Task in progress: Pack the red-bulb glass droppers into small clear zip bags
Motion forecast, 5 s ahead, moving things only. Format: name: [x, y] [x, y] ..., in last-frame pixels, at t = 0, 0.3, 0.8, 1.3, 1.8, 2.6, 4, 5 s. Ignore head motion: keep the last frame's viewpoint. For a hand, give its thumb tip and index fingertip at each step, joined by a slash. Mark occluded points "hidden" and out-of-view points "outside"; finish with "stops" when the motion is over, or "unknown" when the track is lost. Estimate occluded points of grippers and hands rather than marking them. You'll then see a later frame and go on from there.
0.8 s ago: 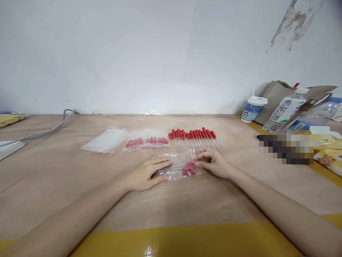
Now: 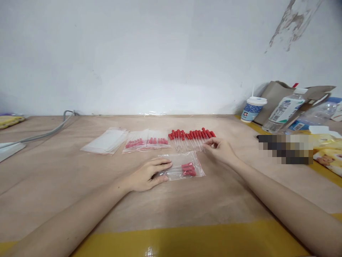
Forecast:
red-bulb glass dropper: [216, 141] [214, 139] [210, 140] [211, 149] [203, 151] [183, 163] [179, 164] hidden
red-bulb glass dropper: hidden hidden hidden hidden hidden [217, 140] [213, 136] [202, 154]
right hand: [204, 145]/[204, 146] [207, 136]/[209, 137] [206, 135]/[208, 138] [206, 145]/[213, 134] [200, 149]/[208, 141] [193, 160]/[189, 162] [209, 134]/[211, 139] [207, 149]/[208, 149]

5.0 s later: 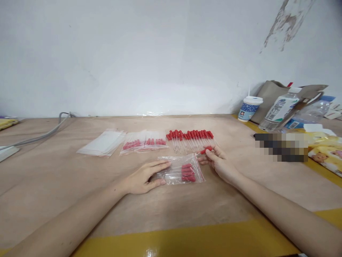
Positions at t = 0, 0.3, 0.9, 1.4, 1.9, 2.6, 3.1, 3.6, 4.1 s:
clear zip bag: [181, 170] [181, 169] [181, 168] [180, 168] [184, 163] [136, 145] [125, 142] stops
clear zip bag: [102, 142] [102, 142] [102, 142] [102, 142] [102, 142] [102, 142] [101, 143] [101, 144] [151, 146]
red-bulb glass dropper: [200, 154] [191, 162] [183, 161] [176, 163] hidden hidden hidden hidden hidden
right hand: [205, 149]/[206, 149] [200, 163]/[196, 159] [191, 161]/[197, 157] [194, 154]/[192, 158] [194, 155]/[192, 157] [163, 166]/[167, 166] [189, 157]/[192, 158] [189, 160]/[191, 160] [208, 137]/[208, 138]

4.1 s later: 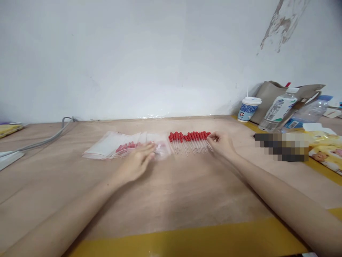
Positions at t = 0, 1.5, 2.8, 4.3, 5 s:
clear zip bag: [152, 148] [177, 171] [177, 170] [180, 170] [181, 171]
red-bulb glass dropper: [213, 141] [210, 148] [180, 171] [182, 177] [182, 177]
left hand: [155, 154]/[159, 148] [167, 183]/[174, 170] [168, 182]/[175, 165] [168, 182]/[164, 179] [167, 179]/[173, 171]
right hand: [208, 139]/[208, 139] [208, 145]/[218, 135] [192, 171]/[188, 171] [196, 156]/[198, 154] [211, 142]/[213, 140]

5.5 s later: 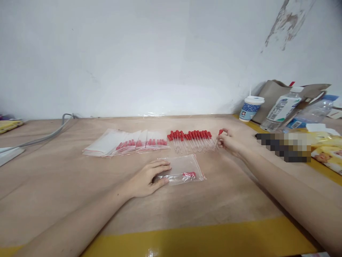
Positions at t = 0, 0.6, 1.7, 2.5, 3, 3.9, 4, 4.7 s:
red-bulb glass dropper: [212, 145] [203, 155] [181, 173] [181, 173] [181, 173] hidden hidden hidden
red-bulb glass dropper: hidden [212, 140] [212, 140] [218, 137] [204, 156] [183, 167] [182, 168] [179, 168]

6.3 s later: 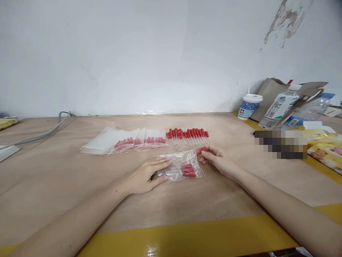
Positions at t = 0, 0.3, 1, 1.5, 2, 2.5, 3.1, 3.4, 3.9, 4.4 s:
red-bulb glass dropper: [193, 155] [186, 164] hidden hidden hidden hidden hidden hidden hidden hidden
red-bulb glass dropper: [209, 138] [209, 138] [214, 139] [214, 135] [215, 146] [202, 152] [191, 157] [180, 161] [178, 162] [176, 162]
right hand: [202, 152]/[201, 150] [197, 163]/[193, 160] [211, 137]/[213, 136] [213, 134]/[216, 124] [213, 143]/[221, 136] [204, 147]/[207, 144] [196, 158]/[198, 156] [191, 157]/[191, 156] [194, 156]/[190, 157] [191, 157]/[193, 160]

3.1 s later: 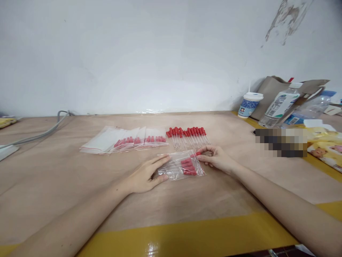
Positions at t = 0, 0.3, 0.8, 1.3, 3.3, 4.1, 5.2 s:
clear zip bag: [181, 165] [181, 165] [180, 166] [181, 165] [128, 139] stops
clear zip bag: [100, 140] [100, 140] [100, 140] [100, 140] hidden [185, 178] [180, 176]
red-bulb glass dropper: [191, 156] [181, 160] [178, 161] [176, 161] hidden hidden hidden
red-bulb glass dropper: hidden hidden hidden hidden [207, 136] [207, 136] [215, 135]
right hand: [196, 157]/[198, 155] [191, 156]/[191, 155] [194, 155]/[190, 156] [191, 155]/[193, 158] [191, 158]/[191, 157] [198, 148]/[199, 147] [209, 134]/[210, 136]

